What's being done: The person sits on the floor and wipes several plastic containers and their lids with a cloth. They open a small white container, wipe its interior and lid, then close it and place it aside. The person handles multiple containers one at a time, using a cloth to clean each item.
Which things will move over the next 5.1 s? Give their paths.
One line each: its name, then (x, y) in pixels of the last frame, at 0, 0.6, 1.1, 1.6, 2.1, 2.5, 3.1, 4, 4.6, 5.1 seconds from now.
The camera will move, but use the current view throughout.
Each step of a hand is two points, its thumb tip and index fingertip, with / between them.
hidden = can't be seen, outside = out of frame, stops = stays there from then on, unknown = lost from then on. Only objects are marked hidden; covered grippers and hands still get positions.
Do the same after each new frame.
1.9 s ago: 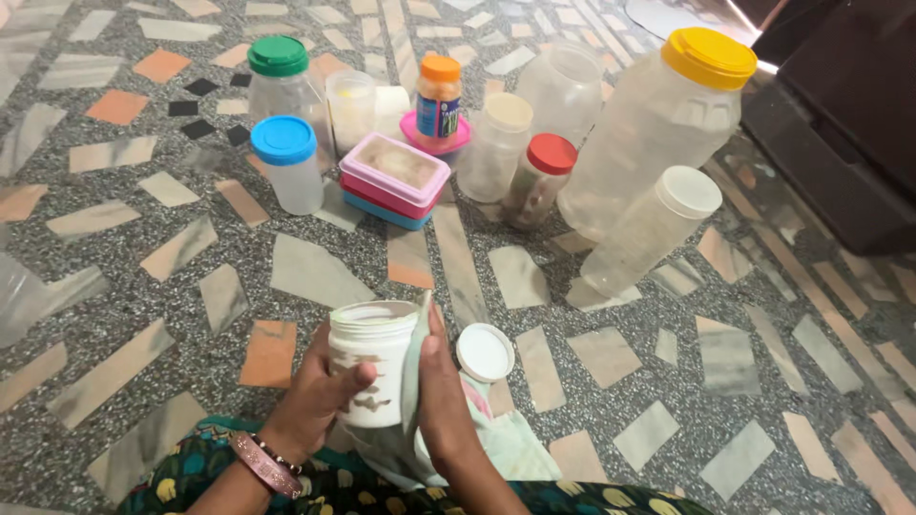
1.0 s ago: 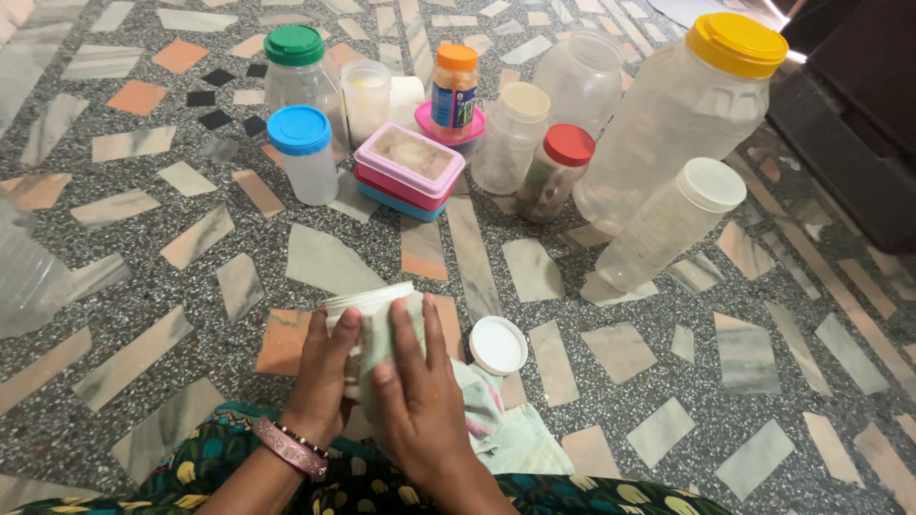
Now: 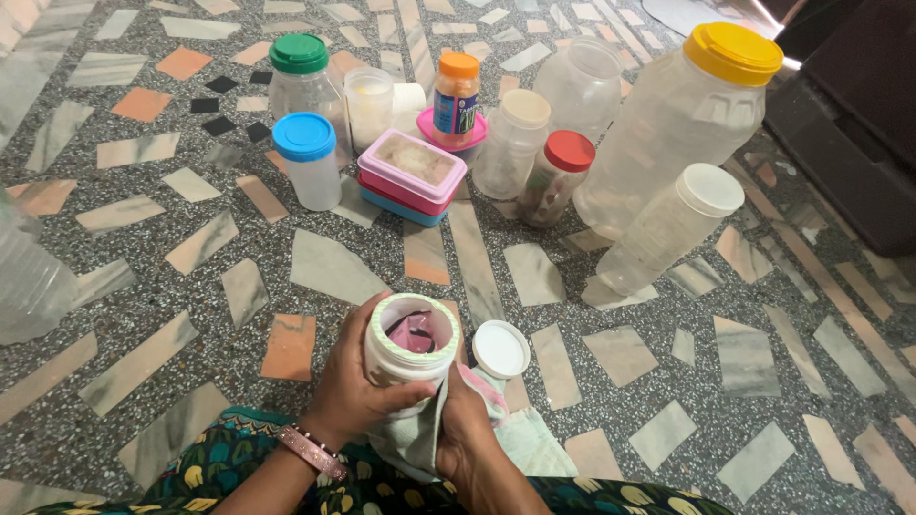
small white plastic jar: (409, 351) (431, 355) (385, 357) (384, 368) (379, 365) (387, 364) (380, 370) (389, 361) (399, 367) (400, 368)
pale green cloth: (437, 429) (431, 440) (460, 395) (431, 412) (448, 404) (434, 416) (454, 406) (444, 415) (432, 416) (435, 418)
left hand: (431, 390)/(388, 295) (446, 409)/(431, 303) (416, 372)/(384, 286) (394, 405)/(409, 307) (391, 403)/(373, 271) (400, 403)/(421, 305) (393, 403)/(392, 293) (406, 373)/(411, 304) (413, 388)/(422, 312) (418, 391)/(419, 324)
right hand: (448, 355)/(403, 361) (463, 337)/(430, 331) (395, 373)/(390, 326) (433, 341)/(423, 334) (395, 382)/(406, 324) (448, 334)/(434, 346) (389, 389)/(424, 321) (408, 363)/(440, 308) (432, 354)/(446, 311) (443, 338)/(440, 321)

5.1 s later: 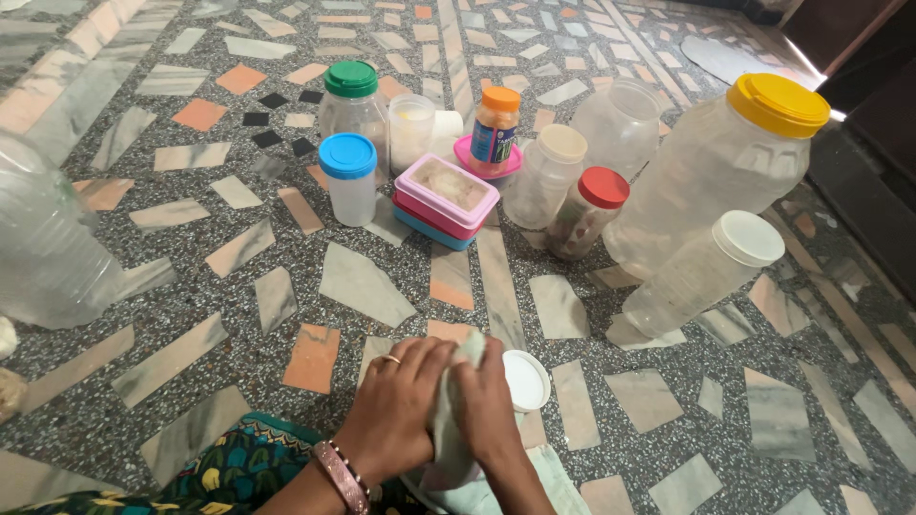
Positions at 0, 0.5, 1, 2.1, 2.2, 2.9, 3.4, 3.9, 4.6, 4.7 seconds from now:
small white plastic jar: (424, 389) (408, 375) (418, 375) (402, 360) (411, 360) (409, 376) (405, 363) (421, 375) (430, 391) (429, 388)
pale green cloth: (454, 443) (441, 442) (448, 443) (465, 435) (464, 440) (477, 447) (493, 446) (458, 451) (463, 472) (463, 473)
left hand: (440, 414)/(447, 347) (440, 421)/(428, 325) (434, 399)/(450, 332) (423, 353)/(405, 295) (430, 362)/(407, 300) (434, 371)/(412, 313) (429, 365)/(401, 303) (433, 383)/(414, 312) (425, 388)/(430, 319) (429, 380)/(428, 320)
right hand: (468, 363)/(466, 345) (434, 399)/(444, 331) (460, 364)/(467, 335) (431, 390)/(450, 333) (446, 384)/(463, 337) (442, 383)/(465, 348) (429, 390)/(451, 347) (493, 357)/(465, 343) (496, 353)/(445, 346) (496, 355)/(450, 342)

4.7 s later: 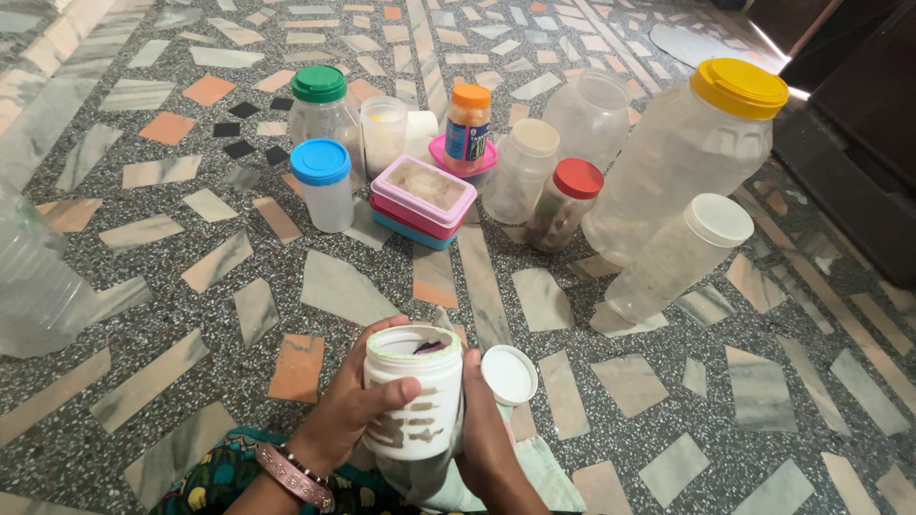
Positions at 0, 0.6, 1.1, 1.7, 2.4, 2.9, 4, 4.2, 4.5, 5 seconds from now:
small white plastic jar: (412, 391) (416, 378) (428, 384) (442, 378) (418, 363) (417, 397) (407, 372) (404, 370) (393, 359) (385, 339)
pale green cloth: (451, 472) (435, 462) (433, 472) (440, 471) (453, 444) (454, 465) (445, 452) (435, 447) (457, 444) (450, 446)
left hand: (409, 383)/(408, 323) (417, 380)/(396, 359) (426, 403)/(407, 328) (439, 423)/(414, 302) (424, 418)/(403, 301) (421, 432)/(440, 347) (409, 358)/(399, 324) (401, 351)/(394, 333) (402, 351)/(383, 330) (403, 358)/(348, 327)
right hand: (477, 352)/(432, 343) (472, 354)/(454, 325) (473, 366)/(438, 358) (496, 352)/(448, 343) (507, 340)/(475, 347) (463, 370)/(461, 351) (460, 374)/(453, 337) (451, 379)/(451, 333) (418, 396)/(444, 337) (498, 376)/(506, 358)

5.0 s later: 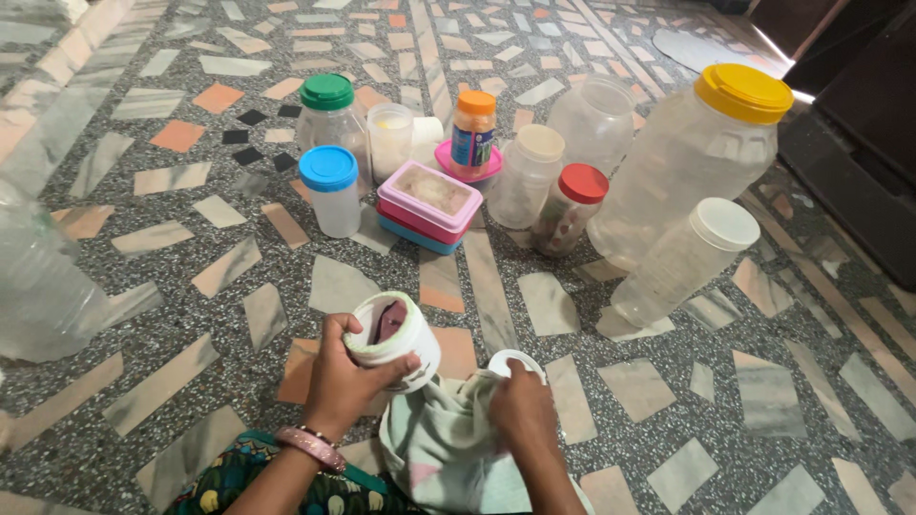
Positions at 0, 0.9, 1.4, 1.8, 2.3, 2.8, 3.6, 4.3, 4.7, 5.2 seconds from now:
small white plastic jar: (394, 342) (354, 356) (354, 356) (354, 356) (354, 356) (354, 356) (355, 363) (422, 396) (418, 387) (424, 396)
white round jar lid: (514, 369) (429, 384) (408, 376) (442, 371) (445, 379) (446, 378) (357, 343) (443, 399) stops
pale green cloth: (451, 443) (451, 443) (454, 446) (485, 432) (467, 436) (447, 456) (459, 478) stops
left hand: (411, 361)/(357, 331) (415, 361)/(424, 351) (383, 354)/(395, 344) (395, 351)/(434, 361) (417, 359)/(435, 329) (441, 389)/(454, 344) (385, 380)/(350, 296) (433, 424)/(431, 353) (438, 426)/(415, 345) (450, 439)/(426, 352)
right hand: (505, 380)/(512, 362) (436, 430)/(439, 414) (483, 407)/(491, 392) (406, 465)/(418, 399) (396, 428)/(452, 361) (458, 398)/(457, 381) (440, 406)/(461, 366) (422, 437)/(448, 348) (439, 428)/(455, 347) (434, 438)/(449, 353)

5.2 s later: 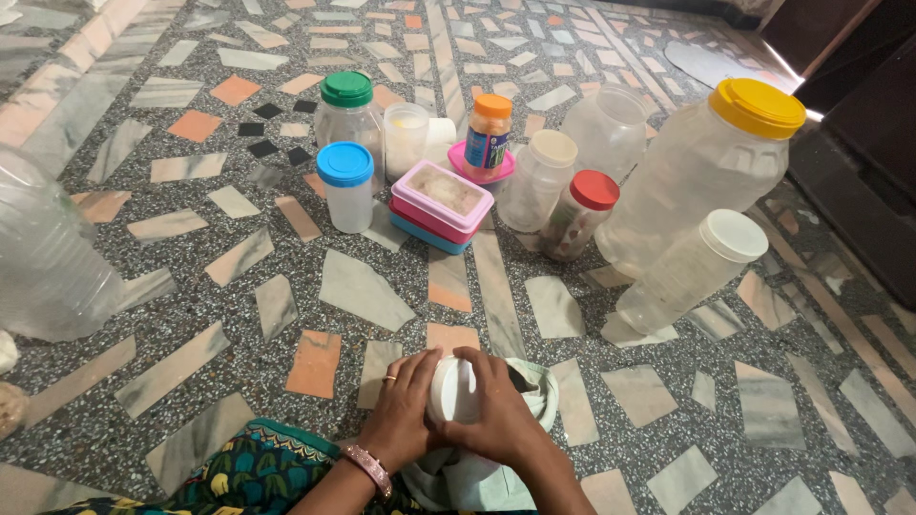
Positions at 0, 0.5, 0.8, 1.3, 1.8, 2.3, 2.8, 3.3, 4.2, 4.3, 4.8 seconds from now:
small white plastic jar: (432, 392) (435, 393) (426, 383) (436, 395) (435, 388) (437, 394) (420, 378) (424, 383) (439, 391) stops
white round jar lid: (455, 392) (462, 389) (452, 380) (462, 389) (460, 384) (461, 390) (435, 359) (444, 367) (462, 379) (462, 381) (467, 385)
left hand: (456, 435)/(436, 349) (460, 430)/(441, 347) (442, 425)/(431, 338) (455, 429)/(444, 350) (446, 424)/(441, 344) (445, 422)/(444, 350) (446, 404)/(405, 327) (444, 419)/(419, 326) (459, 420)/(441, 334) (457, 420)/(444, 335) (454, 419)/(452, 338)
right hand: (442, 433)/(459, 350) (452, 383)/(490, 364) (456, 404)/(484, 372) (452, 402)/(481, 353) (463, 411)/(468, 351) (442, 400)/(469, 349) (526, 358)/(557, 342) (514, 368)/(501, 358) (517, 364)/(511, 345) (497, 372)/(492, 354) (480, 388)/(503, 358)

